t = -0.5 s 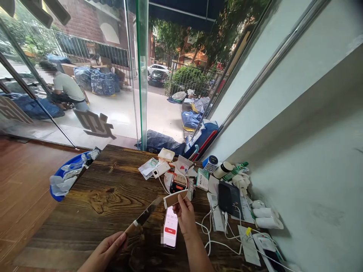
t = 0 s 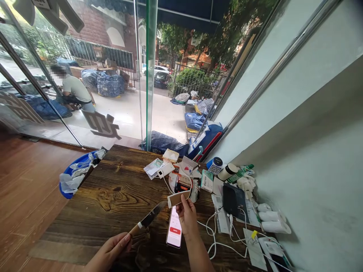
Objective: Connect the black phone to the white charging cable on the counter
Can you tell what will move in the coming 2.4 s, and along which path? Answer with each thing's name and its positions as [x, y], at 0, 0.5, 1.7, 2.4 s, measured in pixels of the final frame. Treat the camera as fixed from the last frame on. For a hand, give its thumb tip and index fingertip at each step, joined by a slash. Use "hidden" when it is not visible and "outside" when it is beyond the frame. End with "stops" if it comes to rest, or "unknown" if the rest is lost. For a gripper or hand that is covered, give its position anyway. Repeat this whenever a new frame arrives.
left hand: [130, 234]/[127, 251] [129, 236]/[129, 240] [126, 239]/[130, 238] [128, 238]/[128, 245]

